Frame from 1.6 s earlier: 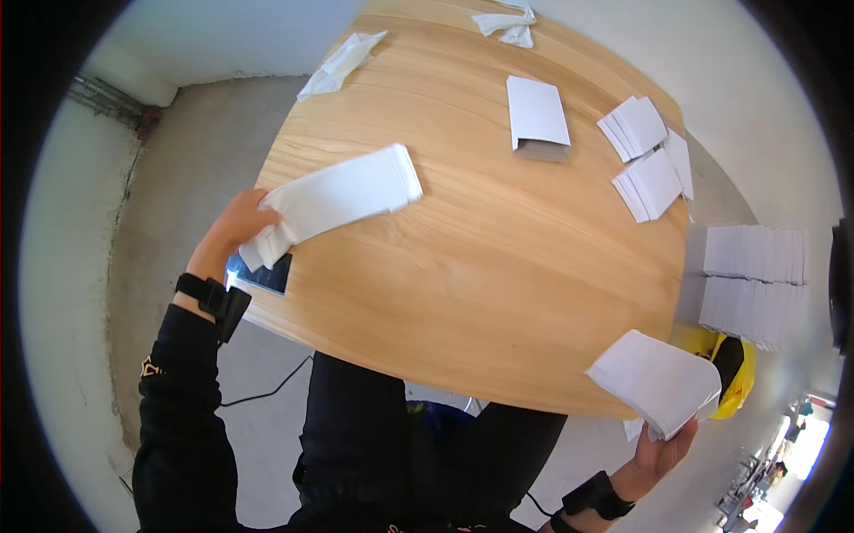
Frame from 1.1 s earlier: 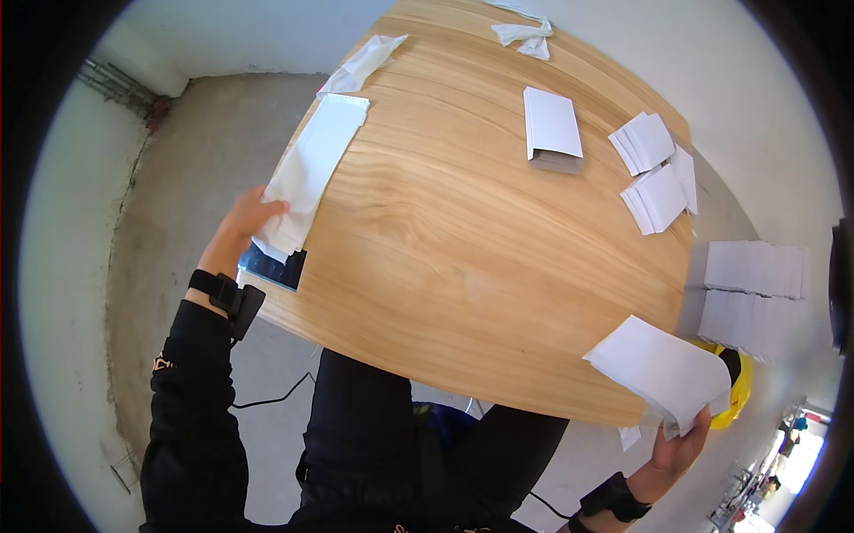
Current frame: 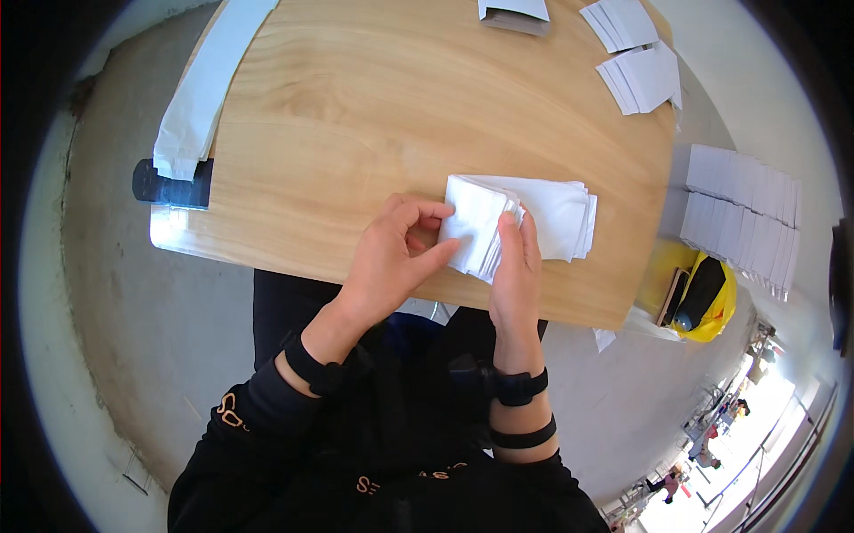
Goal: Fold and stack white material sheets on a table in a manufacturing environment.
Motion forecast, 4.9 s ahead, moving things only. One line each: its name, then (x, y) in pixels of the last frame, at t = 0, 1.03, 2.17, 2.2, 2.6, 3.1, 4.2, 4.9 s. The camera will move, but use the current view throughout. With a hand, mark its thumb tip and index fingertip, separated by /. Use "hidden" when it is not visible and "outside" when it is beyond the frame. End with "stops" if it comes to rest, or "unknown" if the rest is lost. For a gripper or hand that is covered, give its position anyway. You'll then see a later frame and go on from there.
thick stack of long white sheets: (507, 217) (504, 219) (481, 216) (482, 217) (482, 212) (478, 207) stops
left hand: (449, 242)/(444, 210) (438, 238)/(440, 243) (397, 209)/(389, 201) (398, 212)/(390, 203) (386, 192)/(379, 196) (382, 180)/(375, 186) (423, 221)/(418, 219) (392, 195)/(390, 198)
right hand: (508, 212)/(498, 194) (487, 231)/(492, 193) (474, 225)/(489, 190) (474, 225)/(489, 190) (470, 215)/(487, 183) (478, 201)/(480, 175) (456, 207)/(459, 200) (454, 205)/(458, 203)

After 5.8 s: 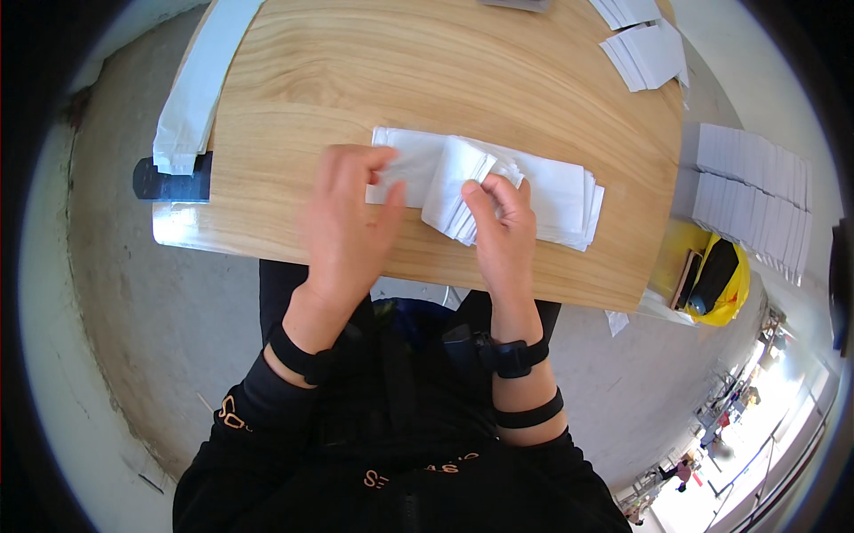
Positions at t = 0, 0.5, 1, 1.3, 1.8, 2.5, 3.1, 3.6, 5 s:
left hand: (401, 184)/(385, 159) (444, 205)/(429, 186) (415, 190)/(413, 188) (421, 188)/(404, 164) (391, 179)/(377, 155) (396, 182)/(382, 187) (451, 213)/(431, 188) (427, 194)/(423, 191) (404, 188)/(390, 183)

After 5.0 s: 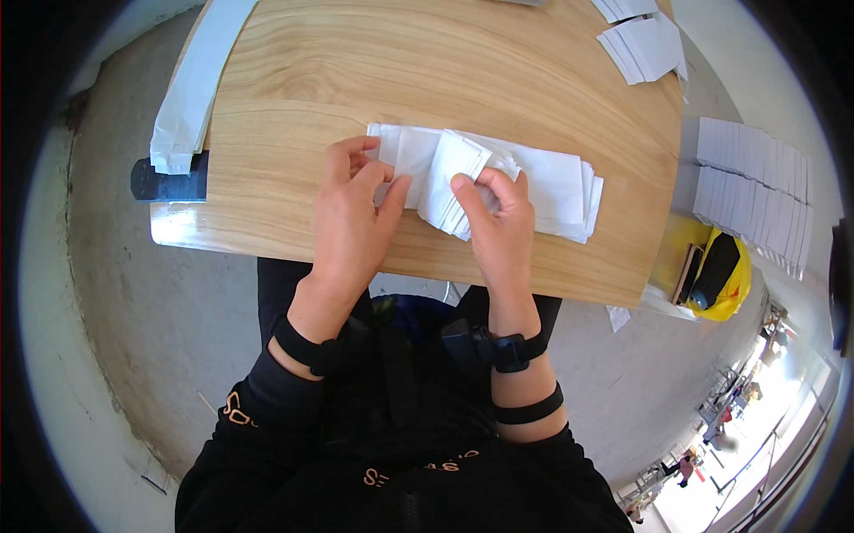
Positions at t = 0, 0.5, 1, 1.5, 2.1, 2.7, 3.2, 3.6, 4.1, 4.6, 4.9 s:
left hand: (403, 183)/(388, 178) (431, 197)/(424, 171) (447, 201)/(430, 178) (414, 181)/(409, 177) (407, 178)/(398, 166) (418, 188)/(423, 176) (399, 180)/(389, 176) (454, 214)/(432, 182) (445, 205)/(425, 180) (418, 190)/(416, 190) (420, 193)/(416, 191)

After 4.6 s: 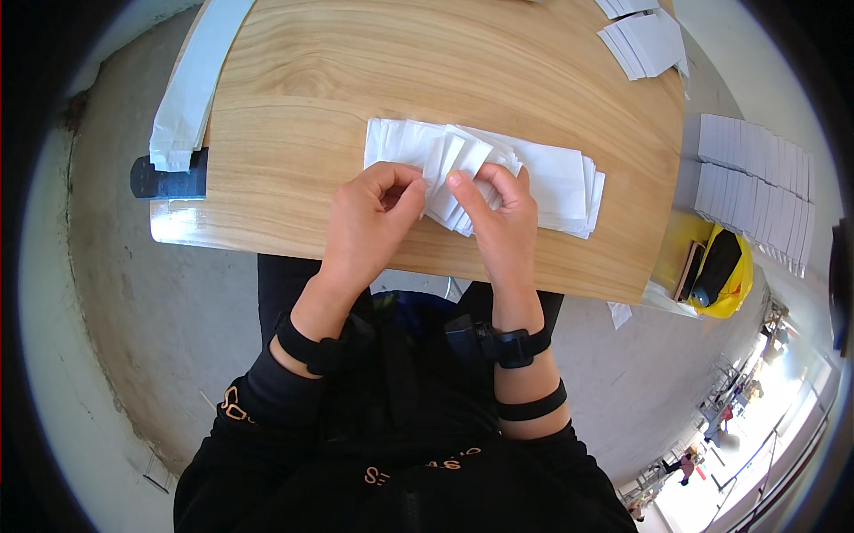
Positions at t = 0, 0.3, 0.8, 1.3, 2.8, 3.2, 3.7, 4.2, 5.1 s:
left hand: (419, 185)/(417, 185) (421, 188)/(417, 187) (393, 175)/(386, 166) (437, 187)/(422, 166) (417, 173)/(417, 175) (398, 167)/(397, 163) (391, 175)/(380, 150) (394, 171)/(390, 131) (400, 180)/(393, 151)
right hand: (447, 176)/(460, 175) (449, 175)/(460, 174) (454, 174)/(459, 175) (464, 177)/(465, 177) (457, 176)/(458, 173) (443, 179)/(457, 176) (445, 175)/(458, 172) (450, 178)/(459, 172) (477, 196)/(470, 176)

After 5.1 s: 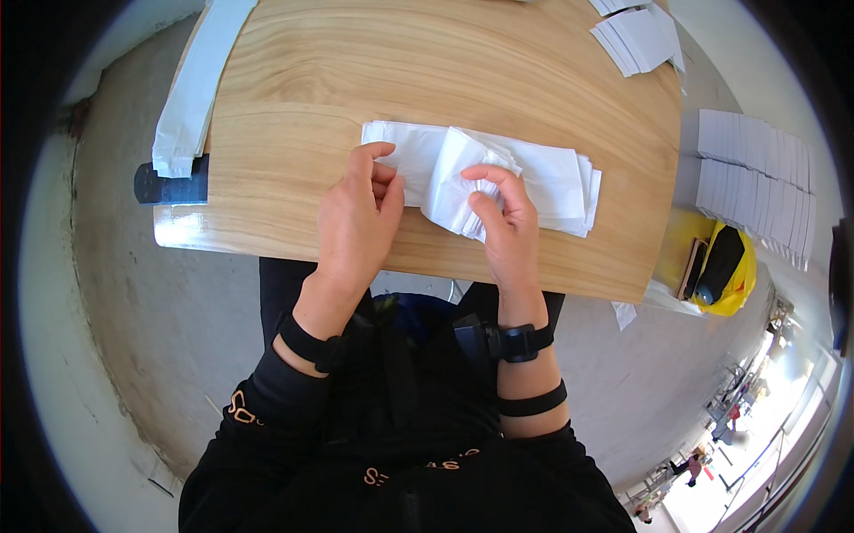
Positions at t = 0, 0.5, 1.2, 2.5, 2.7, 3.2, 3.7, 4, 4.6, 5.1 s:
left hand: (397, 182)/(390, 154) (457, 220)/(447, 181) (416, 192)/(420, 193) (395, 187)/(374, 160) (450, 216)/(428, 158) (409, 186)/(386, 149) (380, 177)/(371, 173) (443, 218)/(436, 183) (432, 207)/(424, 192) (438, 206)/(425, 198)
right hand: (473, 196)/(466, 177) (472, 198)/(486, 147) (467, 197)/(480, 158) (456, 187)/(458, 187) (472, 186)/(461, 190) (459, 193)/(451, 180) (462, 195)/(454, 180) (470, 198)/(465, 165) (468, 193)/(489, 151) (454, 192)/(473, 165)

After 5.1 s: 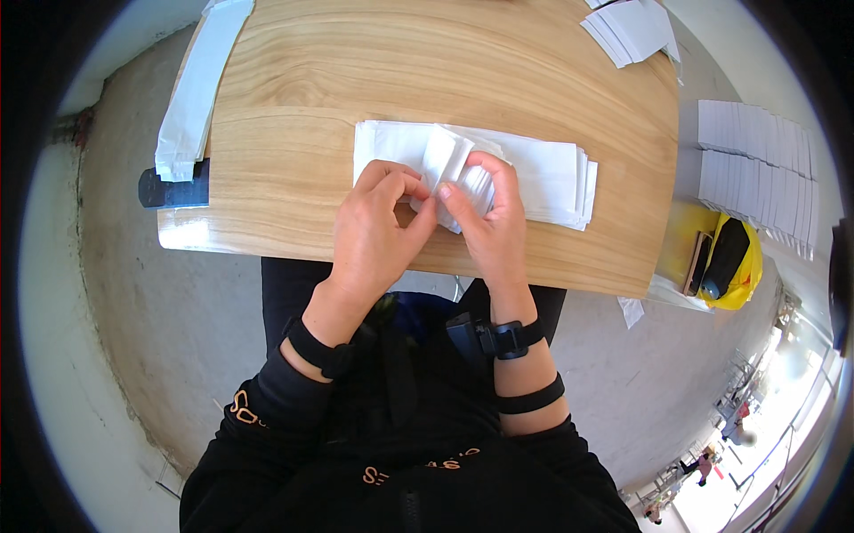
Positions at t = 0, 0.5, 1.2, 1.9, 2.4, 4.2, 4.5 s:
left hand: (432, 202)/(418, 194) (386, 180)/(374, 176) (371, 175)/(366, 179) (397, 179)/(384, 169) (375, 174)/(359, 162) (437, 202)/(432, 165) (398, 192)/(384, 151)

